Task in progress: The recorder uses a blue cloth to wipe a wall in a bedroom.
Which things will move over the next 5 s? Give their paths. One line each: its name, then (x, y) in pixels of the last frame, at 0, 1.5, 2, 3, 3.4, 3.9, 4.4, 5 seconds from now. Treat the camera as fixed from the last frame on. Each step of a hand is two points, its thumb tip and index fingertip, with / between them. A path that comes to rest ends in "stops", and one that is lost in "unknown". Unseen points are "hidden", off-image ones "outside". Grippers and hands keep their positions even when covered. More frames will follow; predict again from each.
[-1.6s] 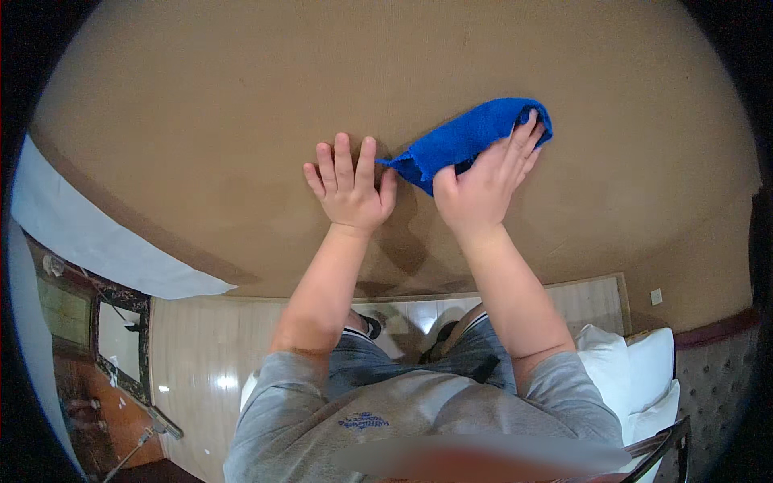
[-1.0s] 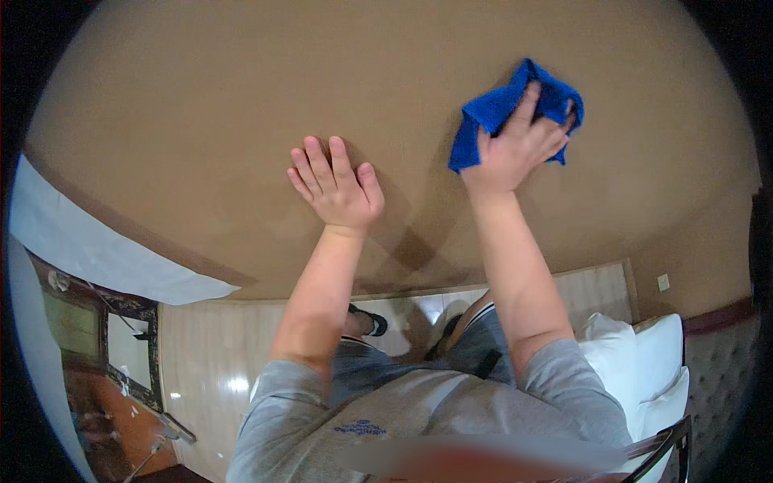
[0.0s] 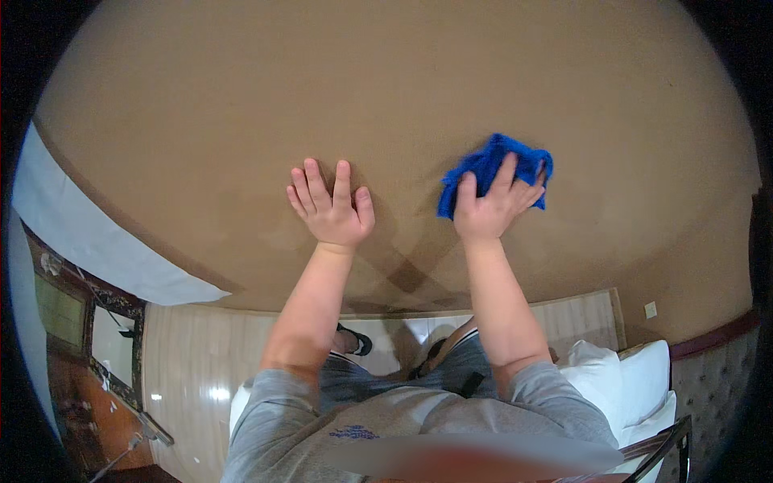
blue cloth: (496, 173) (462, 186) (456, 192) (496, 203) (497, 208) (465, 228) (455, 233) (444, 205)
left hand: (358, 189)/(340, 159) (394, 191)/(374, 155) (394, 190)/(378, 154) (402, 188)/(388, 153) (378, 217)/(361, 187) (366, 230)/(350, 208) (360, 231)/(341, 208) (364, 231)/(348, 209)
right hand: (452, 178)/(488, 149) (419, 197)/(454, 157) (422, 200)/(457, 165) (455, 204)/(511, 189) (464, 206)/(511, 185) (433, 235)/(478, 212) (431, 244)/(470, 220) (409, 225)/(430, 192)

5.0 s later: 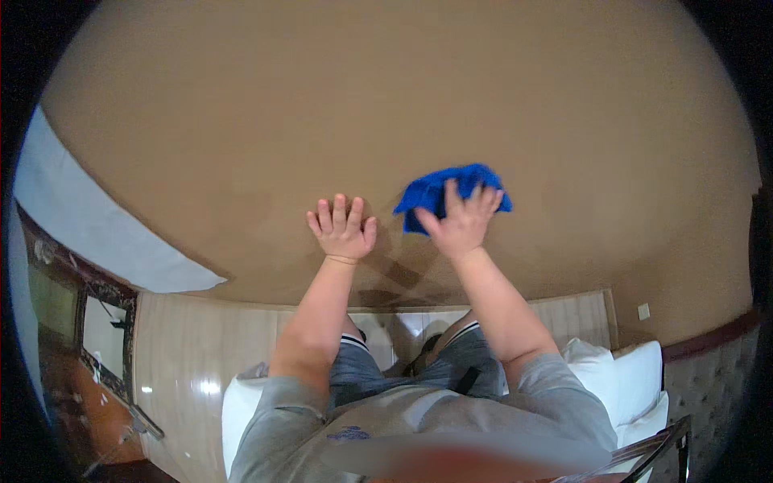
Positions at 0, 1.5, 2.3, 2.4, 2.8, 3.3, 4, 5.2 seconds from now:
blue cloth: (452, 194) (313, 160) (321, 158) (348, 154) (427, 176) (526, 187) (561, 162) (567, 163)
left hand: (370, 218)/(356, 194) (348, 159)/(303, 135) (305, 163)/(313, 138) (332, 152)/(346, 128) (434, 175)/(430, 165) (543, 198)/(535, 167) (583, 188)/(569, 152) (509, 177)/(499, 143)
right hand: (416, 213)/(439, 180) (466, 182)/(487, 152) (460, 191)/(470, 161) (468, 202)/(477, 175) (569, 202)/(588, 179) (571, 227)/(586, 204) (544, 222)/(558, 183) (532, 168)/(548, 145)

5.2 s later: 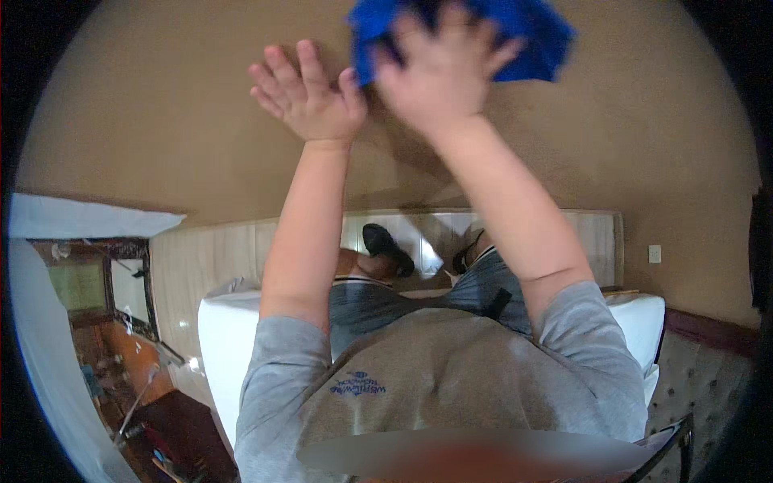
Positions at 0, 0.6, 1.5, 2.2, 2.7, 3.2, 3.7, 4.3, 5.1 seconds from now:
blue cloth: (459, 34) (458, 37) (551, 98) (521, 119) (498, 118) (516, 81) (476, 27) (348, 22) (307, 63)
left hand: (355, 74)/(307, 41) (347, 74)/(301, 47) (367, 50)/(309, 14) (366, 47)/(303, 13) (363, 45)/(297, 15) (360, 46)/(303, 13) (396, 153)/(395, 138) (421, 23)/outside (362, 63)/(302, 47)
right hand: (388, 53)/(410, 14) (398, 65)/(425, 26) (493, 91)/(539, 78) (458, 120)/(484, 114) (442, 128)/(468, 111) (442, 97)/(487, 58) (400, 67)/outside (479, 61)/(491, 10) unknown

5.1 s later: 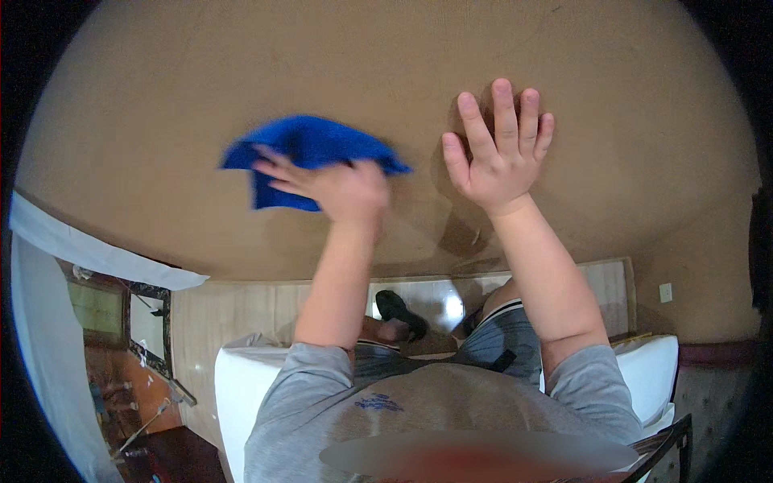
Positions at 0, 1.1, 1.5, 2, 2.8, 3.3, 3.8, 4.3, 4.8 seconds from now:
blue cloth: (308, 157) (331, 126) (373, 183) (480, 152) (602, 149) (609, 169) (650, 153) (643, 143) (596, 166)
left hand: (354, 156)/(303, 142) (393, 133)/(311, 99) (416, 193)/(372, 177) (516, 166)/(479, 120) (599, 217)/(608, 162) (610, 216)/(607, 161) (538, 145)/(533, 104) (532, 145)/(525, 104) (530, 148)/(526, 109)

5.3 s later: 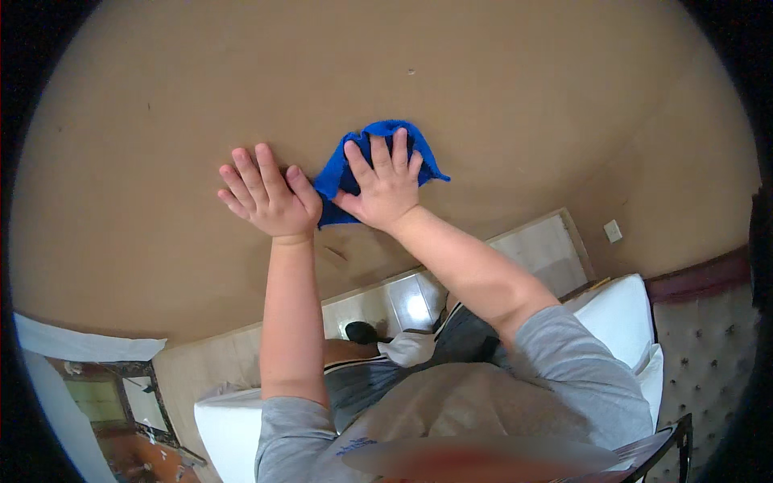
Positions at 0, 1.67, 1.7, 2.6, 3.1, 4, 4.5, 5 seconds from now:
blue cloth: (377, 167) (415, 171) (408, 169) (547, 79) (541, 69) (569, 92) (525, 129) (485, 167)
left hand: (289, 169)/(256, 142) (294, 161)/(264, 135) (292, 162)/(261, 138) (427, 65)/(386, 18) (439, 73)/(390, 36) (437, 89)/(404, 53) (436, 93)/(398, 60) (437, 93)/(395, 60)
right hand: (340, 191)/(348, 139) (381, 187)/(408, 133) (381, 188)/(404, 135) (506, 93)/(541, 43) (494, 80)/(530, 27) (534, 80)/(586, 56) (495, 137)/(527, 100) (462, 185)/(472, 147)

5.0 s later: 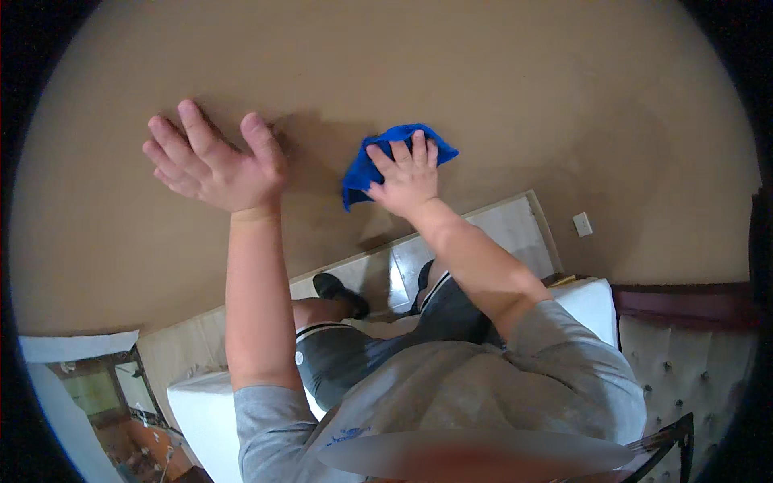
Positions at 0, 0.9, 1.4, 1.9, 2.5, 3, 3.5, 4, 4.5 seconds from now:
blue cloth: (395, 162) (580, 82) (489, 160) (386, 261) (215, 322) (180, 342) (125, 336) (121, 383) (116, 406)
left hand: (255, 111)/(186, 101) (255, 105)/(186, 90) (315, 75)/(271, 25) (300, 355)/(299, 347) (306, 429)/(311, 423) (272, 457)/(275, 454) (211, 465)/(213, 463) (176, 455)/(180, 454) (185, 425)/(189, 422)
right hand: (369, 184)/(374, 140) (581, 61)/(615, 59) (497, 133)/(500, 128) (367, 240)/(369, 253) (201, 323)/(206, 320) (172, 343)/(176, 341) (120, 340)/(124, 338) (117, 384)/(119, 380) (116, 412)/(118, 408)

